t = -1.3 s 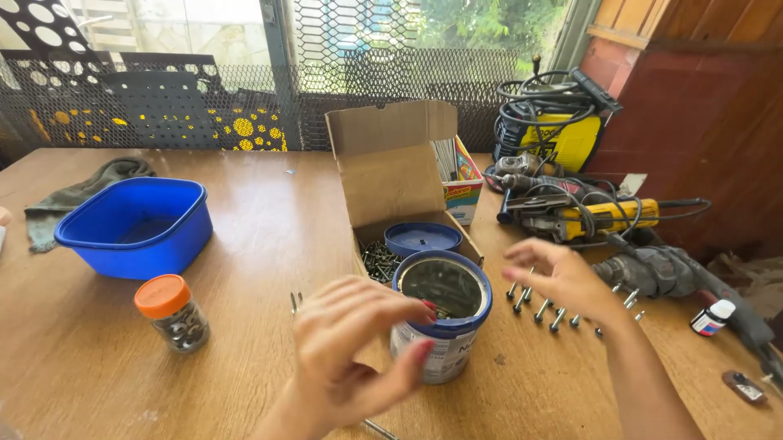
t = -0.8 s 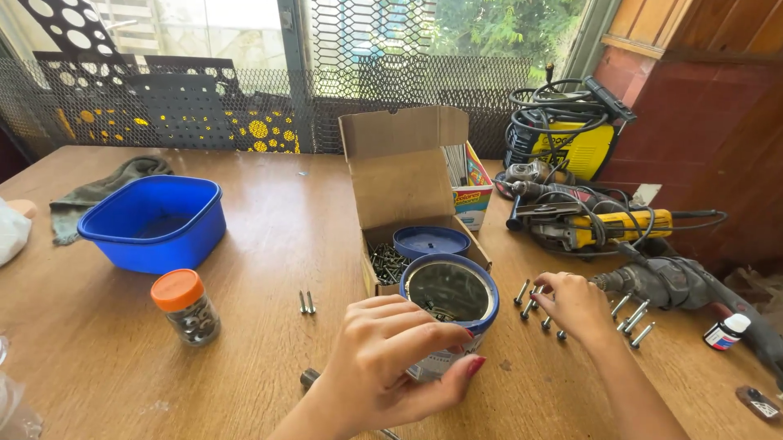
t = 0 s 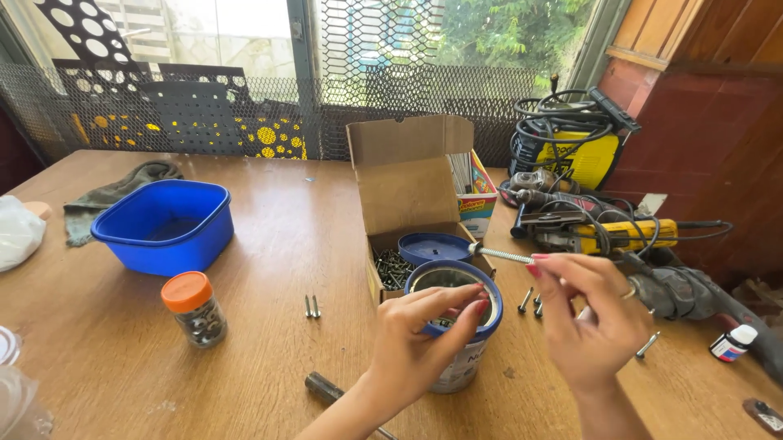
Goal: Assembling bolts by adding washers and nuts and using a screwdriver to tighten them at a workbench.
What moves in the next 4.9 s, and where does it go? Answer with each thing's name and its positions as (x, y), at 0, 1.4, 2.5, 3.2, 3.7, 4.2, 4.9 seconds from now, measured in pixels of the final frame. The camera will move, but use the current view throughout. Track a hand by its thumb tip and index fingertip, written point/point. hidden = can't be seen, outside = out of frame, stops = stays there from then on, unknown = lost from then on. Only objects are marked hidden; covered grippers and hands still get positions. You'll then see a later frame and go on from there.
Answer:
long hex-head screw with washer: (503, 254) (480, 304) (473, 311) (471, 309) (432, 287) (436, 294) (417, 301)
flat screwdriver with worn dark handle: (346, 405) (346, 405) (346, 405) (346, 405) (346, 405) (361, 403) (596, 260)
left hand: (482, 307)/(484, 295) (480, 312)/(495, 301) (478, 308)/(486, 316) (474, 317)/(475, 326) (434, 290)/(437, 296) (437, 299)/(441, 310) (415, 306)/(424, 310)
right hand: (539, 264)/(541, 264) (499, 294)/(482, 279) (492, 306)/(478, 292) (489, 314)/(477, 296) (368, 414)/(382, 412) (375, 431)/(393, 428) (546, 288)/(546, 291)

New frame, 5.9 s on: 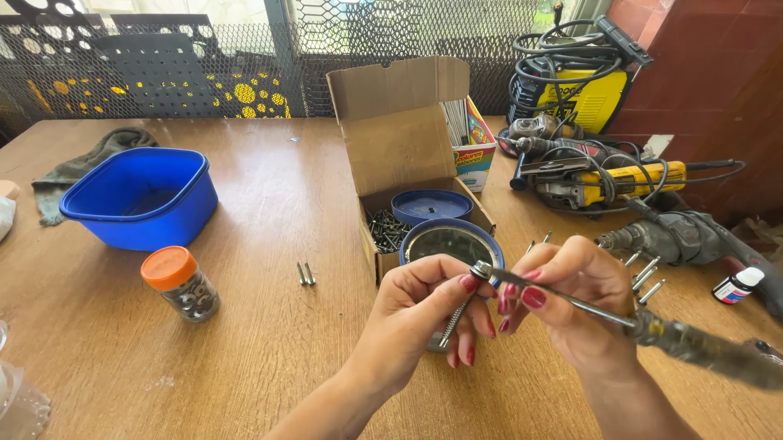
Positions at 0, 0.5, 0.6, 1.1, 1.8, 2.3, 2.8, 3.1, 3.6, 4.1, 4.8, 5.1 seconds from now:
long hex-head screw with washer: (462, 303) (471, 313) (469, 311) (469, 316) (467, 313) (469, 313) (470, 312) (470, 310) (467, 307) (469, 304) (473, 283) (474, 283)
flat screwdriver with worn dark handle: (634, 324) (609, 338) (605, 340) (612, 349) (608, 357) (607, 352) (605, 350) (604, 343) stops
right hand: (534, 296)/(541, 285) (525, 303)/(532, 291) (521, 302)/(528, 291) (520, 305)/(522, 295) (517, 307)/(520, 296) (517, 307)/(520, 296) (519, 303)/(517, 292) (517, 299)/(515, 287) (512, 291)/(516, 287) stops

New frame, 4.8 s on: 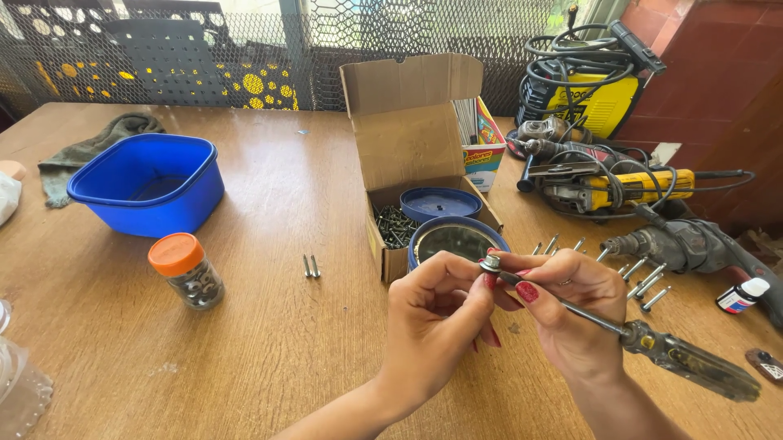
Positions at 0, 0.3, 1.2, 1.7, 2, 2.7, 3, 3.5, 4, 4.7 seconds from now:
long hex-head screw with washer: (486, 277) (487, 277) (482, 281) (476, 290) (475, 292) (483, 279) (483, 281) (496, 277) (497, 277) (486, 271)
flat screwdriver with worn dark handle: (626, 332) (624, 332) (624, 339) (625, 341) (625, 343) (620, 349) (624, 344) (629, 340) (629, 348) (635, 351)
left hand: (492, 279)/(493, 293) (494, 281)/(493, 291) (494, 284)/(487, 296) (496, 284)/(484, 289) (492, 284)/(483, 291) (490, 277)/(479, 282) (487, 279)/(486, 266) (492, 277)/(510, 289) (498, 285)/(508, 290) (490, 277)/(496, 289)

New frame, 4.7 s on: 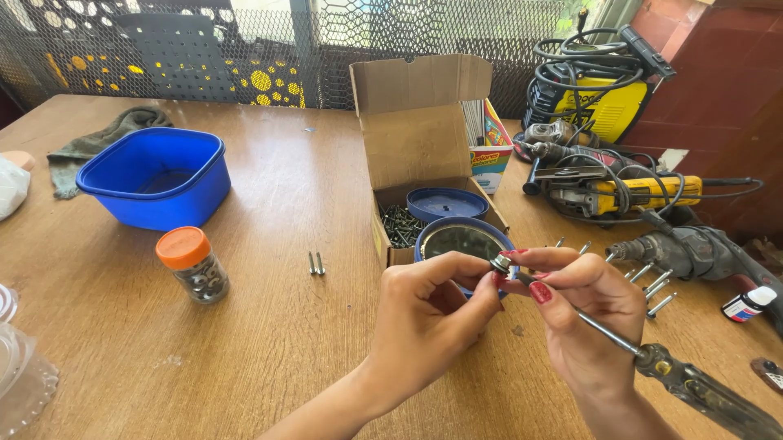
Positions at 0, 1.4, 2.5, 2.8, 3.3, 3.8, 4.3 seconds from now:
long hex-head screw with washer: (494, 271) (495, 273) (485, 290) (484, 291) (495, 273) (499, 272) (469, 261)
flat screwdriver with worn dark handle: (644, 356) (632, 356) (633, 360) (631, 357) (628, 358) (632, 363) (664, 345)
left hand: (499, 277)/(504, 290) (504, 280)/(500, 300) (498, 284)/(493, 293) (497, 281)/(491, 288) (498, 278)/(492, 274) (500, 276)/(494, 273) (473, 264)/(476, 277)
right hand: (539, 289)/(546, 289) (524, 291)/(532, 289) (525, 290)/(536, 294) (521, 290)/(534, 292) (520, 290)/(529, 291) (520, 292)/(533, 294) (559, 271)/(573, 269)

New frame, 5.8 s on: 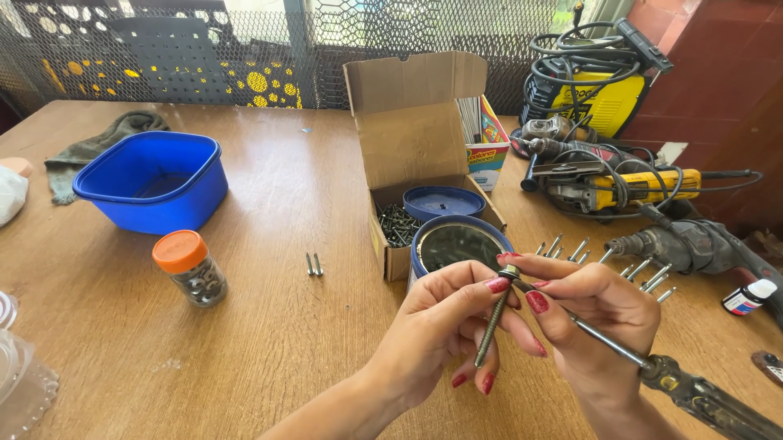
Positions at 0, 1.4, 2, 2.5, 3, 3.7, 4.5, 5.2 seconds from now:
long hex-head screw with washer: (494, 315) (505, 325) (507, 306) (503, 306) (499, 312) (499, 310) (509, 291) (510, 278)
flat screwdriver with worn dark handle: (647, 365) (651, 381) (653, 374) (647, 379) (643, 384) (642, 386) (641, 381) (646, 366)
left hand: (500, 281)/(500, 309) (511, 294)/(508, 310) (505, 289)/(532, 297) (502, 291)/(532, 310) (509, 303)/(505, 317) (508, 297)/(517, 312) (509, 304)/(522, 319) (498, 285)/(533, 296)
right hand: (536, 300)/(546, 299) (540, 307)/(554, 305) (552, 294)/(566, 295) (543, 295)/(559, 298) (535, 307)/(552, 297) (544, 308)/(562, 302) (536, 299)/(558, 295) (546, 279)/(566, 278)

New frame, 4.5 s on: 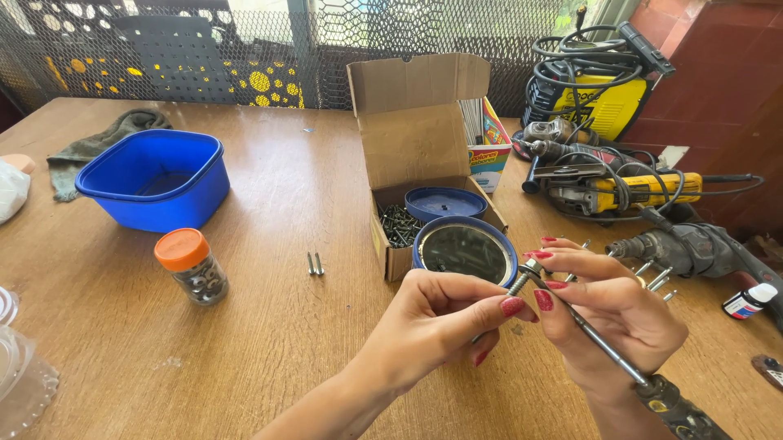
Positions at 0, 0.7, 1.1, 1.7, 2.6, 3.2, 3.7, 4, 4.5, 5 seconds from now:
long hex-head screw with washer: (513, 291) (514, 278) (517, 284) (516, 284) (510, 271) (513, 277) (516, 275) (510, 282) (515, 282) (514, 287)
flat screwdriver with worn dark handle: (645, 383) (650, 367) (654, 372) (654, 377) (639, 365) (640, 378) (641, 366) (638, 373) (644, 378) (650, 380)
left hand: (513, 304)/(526, 320) (502, 285)/(536, 297) (510, 295)/(536, 300) (518, 303)/(532, 292) (496, 270)/(539, 293) (509, 293)/(532, 298) (510, 288)/(540, 296) (513, 294)/(546, 288) (513, 300)/(539, 302) (512, 308)/(512, 316)
right hand: (540, 300)/(562, 296) (550, 280)/(570, 280) (550, 288)/(574, 283) (552, 290)/(571, 284) (545, 281)/(566, 279) (541, 280)/(563, 278) (543, 276)/(565, 277) (544, 284)/(565, 279) (551, 287)/(574, 283) (555, 295)/(577, 287)

